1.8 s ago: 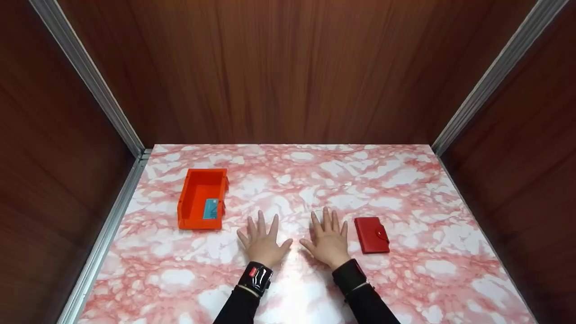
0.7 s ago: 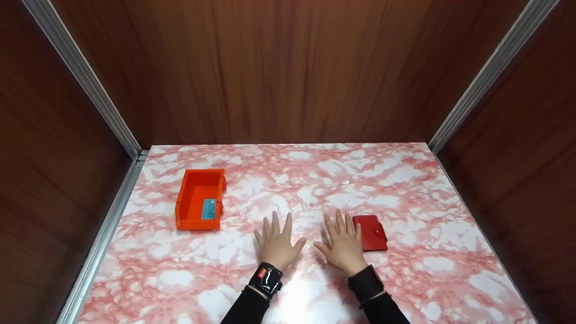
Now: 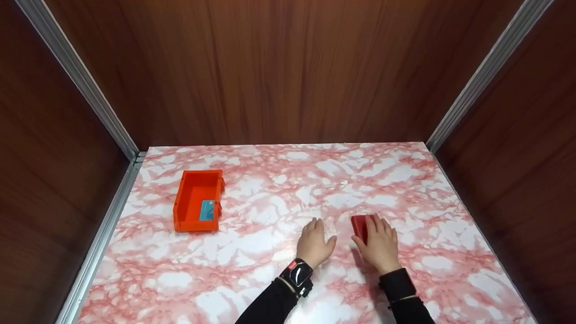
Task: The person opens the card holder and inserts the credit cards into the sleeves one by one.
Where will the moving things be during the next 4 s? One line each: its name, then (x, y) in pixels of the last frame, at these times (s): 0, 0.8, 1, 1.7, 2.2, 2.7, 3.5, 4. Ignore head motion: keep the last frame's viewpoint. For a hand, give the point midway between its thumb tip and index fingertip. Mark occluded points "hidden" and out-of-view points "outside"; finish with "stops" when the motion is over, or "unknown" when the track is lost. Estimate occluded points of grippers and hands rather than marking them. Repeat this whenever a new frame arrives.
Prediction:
red card holder: (365, 229) (367, 233) (367, 232) (368, 233) (365, 234) (352, 230) (316, 221) (300, 222)
left hand: (332, 225) (357, 235) (359, 238) (366, 235) (358, 230) (345, 224) (309, 214) (294, 216)
right hand: (365, 223) (384, 226) (383, 228) (381, 228) (378, 230) (366, 226) (329, 217) (314, 218)

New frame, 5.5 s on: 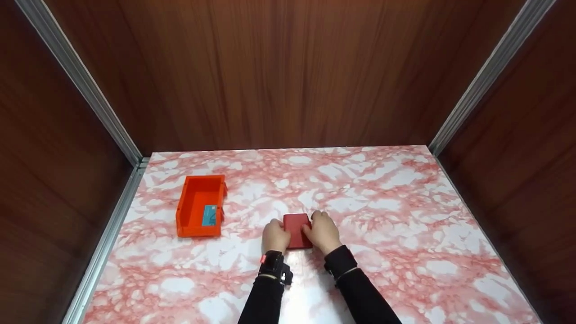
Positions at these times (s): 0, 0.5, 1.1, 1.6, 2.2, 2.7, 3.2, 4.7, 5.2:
right hand: (312, 221) (309, 223) (311, 224) (311, 223) (314, 222) (319, 223) (325, 224) stops

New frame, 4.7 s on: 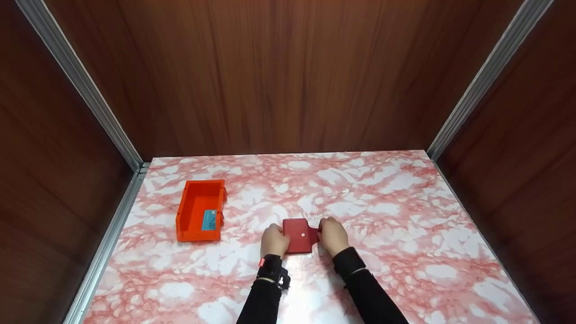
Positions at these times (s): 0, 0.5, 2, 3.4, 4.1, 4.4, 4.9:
red card holder: (298, 236) (298, 235) (299, 235) (286, 236) stops
left hand: (289, 230) (289, 224) (298, 221) (265, 230) stops

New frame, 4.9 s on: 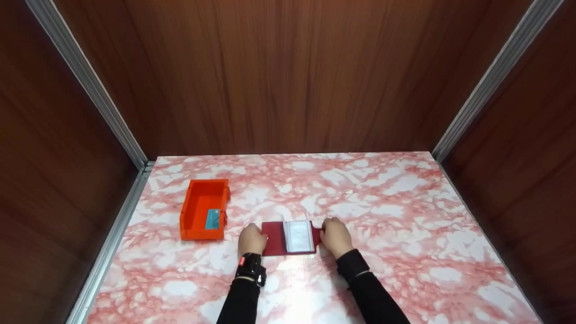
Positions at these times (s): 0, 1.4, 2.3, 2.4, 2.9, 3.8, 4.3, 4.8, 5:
right hand: (327, 228) (311, 225) (307, 228) (307, 227) (306, 228) (284, 221) (282, 229) (284, 234) (284, 234)

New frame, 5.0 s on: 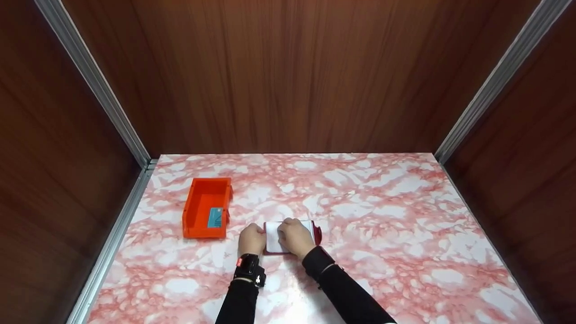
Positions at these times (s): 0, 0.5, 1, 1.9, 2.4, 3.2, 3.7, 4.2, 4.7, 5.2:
teal credit card: (215, 218) (215, 218) (215, 218) (215, 218) (215, 218) (217, 216) (218, 216) (216, 213) (217, 212) (212, 201)
left hand: (268, 231) (266, 229) (253, 211) (215, 208) (214, 213) (219, 214) (219, 214) (217, 211) (219, 208) (209, 194)

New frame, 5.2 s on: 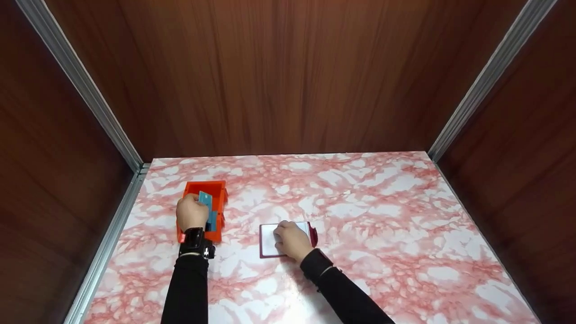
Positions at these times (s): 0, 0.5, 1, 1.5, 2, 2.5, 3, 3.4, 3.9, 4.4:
teal credit card: (206, 205) (217, 197) (235, 198) (257, 206) (276, 215) (285, 220) (286, 220) (291, 221) (293, 226) (293, 230)
left hand: (204, 198) (213, 187) (231, 189) (253, 196) (272, 206) (280, 211) (281, 212) (272, 214) (269, 222) (269, 226)
right hand: (281, 237) (282, 237) (285, 228) (298, 208) (298, 205) (296, 210) (297, 210) (302, 211) (304, 216) (303, 220)

